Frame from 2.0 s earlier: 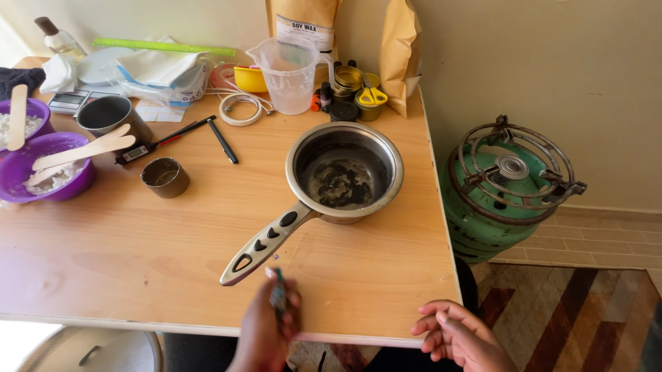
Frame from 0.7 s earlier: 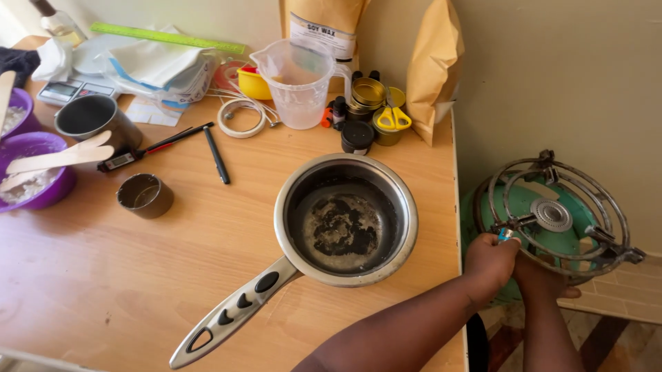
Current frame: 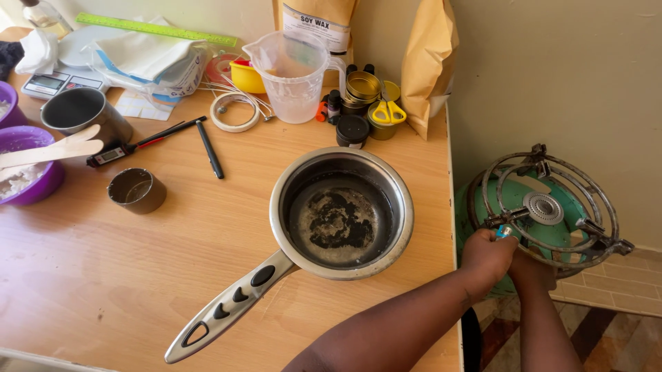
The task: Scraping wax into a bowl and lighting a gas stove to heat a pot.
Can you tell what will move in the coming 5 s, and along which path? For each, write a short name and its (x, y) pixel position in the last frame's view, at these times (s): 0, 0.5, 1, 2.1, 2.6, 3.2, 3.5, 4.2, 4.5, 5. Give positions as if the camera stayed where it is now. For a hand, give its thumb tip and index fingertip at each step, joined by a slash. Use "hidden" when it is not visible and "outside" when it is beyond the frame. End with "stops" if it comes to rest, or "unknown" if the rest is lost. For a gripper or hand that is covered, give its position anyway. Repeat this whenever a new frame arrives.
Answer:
blue and clear lighter: (504, 234) (504, 234) (504, 236) (503, 235) (510, 235) (566, 218) (560, 231) (545, 266) (466, 251) (365, 293)
left hand: (512, 240)/(494, 250) (511, 241)/(508, 242) (510, 245)/(506, 245) (509, 242)/(506, 245) (488, 214)/(517, 249) (484, 213)/(518, 250) (484, 214)/(516, 249) (542, 275)/(531, 273) (533, 362)/(493, 301) (302, 344)/(264, 330)
right hand: (511, 250)/(526, 257) (512, 251)/(526, 256) (512, 245)/(527, 253) (513, 246)/(531, 257) (535, 246)/(512, 248) (582, 201)/(559, 234) (561, 214)/(562, 241) (548, 259)/(514, 252) (468, 262)/(453, 255) (383, 312)/(371, 301)

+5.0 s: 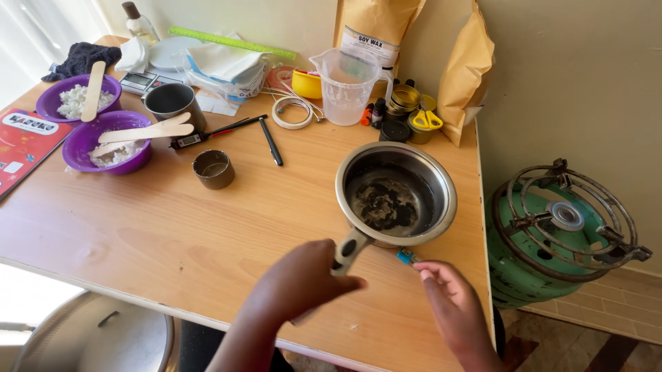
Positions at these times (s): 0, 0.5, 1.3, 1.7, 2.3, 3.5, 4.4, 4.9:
blue and clear lighter: (411, 259) (422, 267) stops
steel saucepan: (394, 196) (401, 197) (532, 185) (622, 208) (616, 199) stops
left hand: (366, 284)/(332, 274) (411, 252)/(380, 291) (562, 284)/(554, 274) (646, 285)/(640, 294) (647, 269)/(640, 283) (655, 268)/(649, 292) (596, 251)/(595, 260) (288, 164)/(261, 155)
right hand: (426, 275)/(414, 269) (421, 288)/(401, 289) (515, 296)/(525, 292) (598, 289)/(612, 300) (603, 282)/(620, 280) (631, 288)/(640, 310) outside/(625, 309) (514, 317)/(507, 312)

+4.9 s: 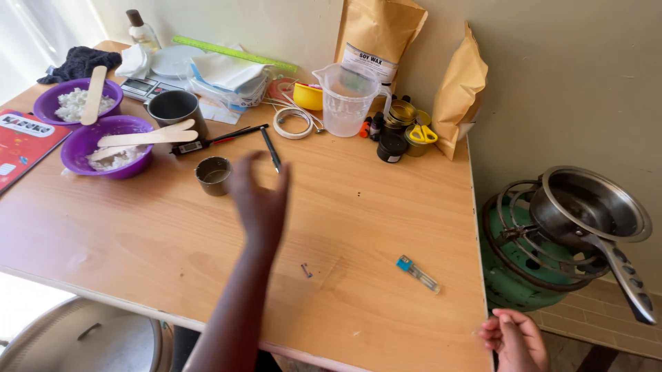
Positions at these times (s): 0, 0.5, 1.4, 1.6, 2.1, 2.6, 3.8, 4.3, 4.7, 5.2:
small metal tin: (213, 176) (219, 171) (512, 274) (534, 268) (654, 204) (591, 202) (578, 201) stops
wooden craft stick: (93, 95) (93, 95) (93, 95) (93, 95) (93, 95) (93, 95) (93, 95) (93, 95) (95, 87) (79, 81)
left hand: (292, 167)/(266, 157) (238, 180)/(183, 162) (498, 300)/(506, 211) (519, 293)/(514, 203) (506, 291)/(520, 274) (496, 268)/(504, 253) (257, 137)/(262, 143) (184, 123)/(198, 138) (106, 103)/(70, 102) (90, 106)/(69, 105)
right hand: (505, 318)/(498, 313) (448, 312)/(441, 307) (506, 305)/(575, 270) (526, 294)/(588, 252) (648, 221)/outside (588, 209)/(614, 185) (358, 218)/(354, 221) (361, 229)/(354, 238) (353, 235)/(348, 245) (354, 236)/(348, 244)

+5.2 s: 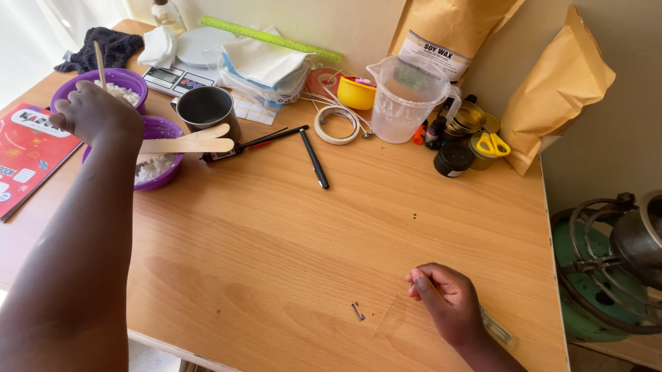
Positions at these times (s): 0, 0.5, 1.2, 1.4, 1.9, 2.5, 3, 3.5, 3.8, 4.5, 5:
blue and clear lighter: (494, 327) (494, 327) (494, 327) (494, 327) (503, 334) (514, 343) (437, 248) (430, 249) (426, 249) (416, 250) (416, 250)
wooden craft stick: (101, 72) (173, 39) (453, 199) (472, 223) (476, 234) (586, 247) (569, 253) (566, 252) (559, 253) (547, 247) (635, 270)
left hand: (114, 103)/(92, 101) (171, 76)/(176, 80) (412, 231)/(414, 229) (429, 249)/(430, 242) (458, 294)/(455, 248) (496, 337)/(503, 309) (438, 262)/(435, 242) (473, 282)/(473, 268) (463, 268)/(463, 261) (486, 275)/(470, 282) outside
right hand: (419, 276)/(409, 283) (425, 272)/(416, 279) (487, 253)/(465, 250) (484, 248)/(473, 240) (465, 255)/(464, 228) (541, 239)/(552, 230) (553, 243)/(542, 236) (544, 241)/(535, 235) (527, 239)/(530, 231) (511, 236)/(519, 223) (640, 264)/(605, 247)

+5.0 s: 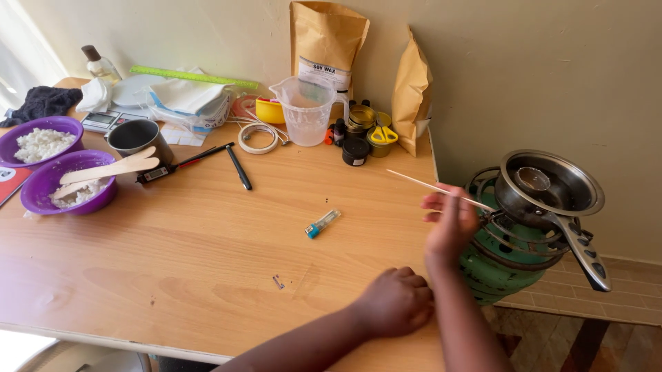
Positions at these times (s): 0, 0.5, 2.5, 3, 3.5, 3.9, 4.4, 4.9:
small metal tin: (532, 180) (532, 180) (545, 171) (530, 163) (536, 170) (523, 167) (520, 162) (522, 159)
wooden craft stick: (439, 190) (620, 169) (571, 170) (562, 168) (571, 173) (582, 172) (563, 170) (536, 175)
left hand: (430, 309)/(421, 304) (537, 275)/(557, 294) unknown
right hand: (456, 191)/(439, 186) (610, 168)/(619, 169) (580, 161)/(582, 169) (583, 161)/(581, 169) (592, 164)/(591, 174) (617, 168)/(620, 175) (584, 165)/(587, 170) (528, 175)/(536, 178)

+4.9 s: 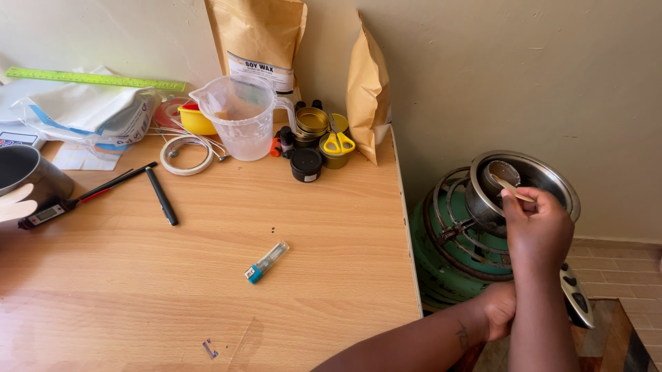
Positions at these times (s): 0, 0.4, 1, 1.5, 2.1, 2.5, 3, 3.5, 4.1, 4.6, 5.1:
small metal tin: (501, 177) (508, 173) (520, 178) stops
wooden craft stick: (516, 191) (506, 193) (545, 194) (496, 215) (443, 185) (443, 189) (439, 191) (435, 189) (423, 185) (396, 175) (397, 174)
left hand: (539, 279)/(547, 283) (530, 269)/(538, 277) (514, 249)/(523, 263) (500, 232)/(517, 230) (444, 195)/(457, 206) (444, 195)/(457, 207) (440, 196)/(455, 208) (436, 198)/(451, 207) (426, 193)/(440, 198) (402, 191)/(414, 195) (402, 190)/(415, 193)
right hand: (507, 192)/(516, 194) (503, 207)/(506, 202) (554, 217)/(556, 210) (496, 275)/(501, 252) (564, 260)/(531, 247) (529, 254)/(517, 251) (500, 246)/(498, 242) (474, 223)/(479, 233) (464, 208)/(467, 217) (458, 203)/(466, 210) (450, 195)/(456, 203)

